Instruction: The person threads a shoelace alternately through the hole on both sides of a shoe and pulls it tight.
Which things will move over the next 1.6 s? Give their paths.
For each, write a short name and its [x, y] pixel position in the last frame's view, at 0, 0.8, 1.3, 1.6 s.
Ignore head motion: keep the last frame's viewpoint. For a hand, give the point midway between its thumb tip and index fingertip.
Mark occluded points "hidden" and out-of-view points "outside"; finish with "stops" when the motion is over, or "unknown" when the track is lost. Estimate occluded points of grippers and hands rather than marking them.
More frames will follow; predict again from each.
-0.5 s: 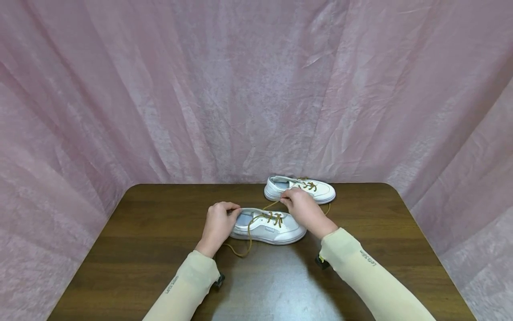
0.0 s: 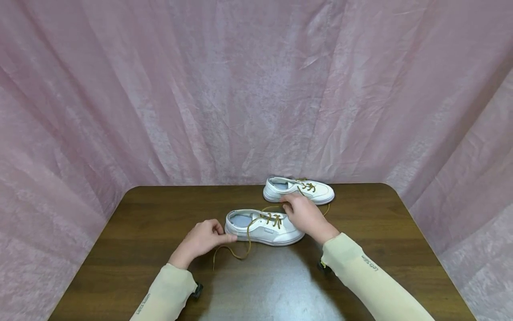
yellow-brown shoelace: [253, 223] [252, 227] [238, 224] [237, 224]
left hand: [227, 235] [218, 246] [212, 197] [215, 193]
right hand: [280, 203] [274, 211] [262, 221] [260, 221]

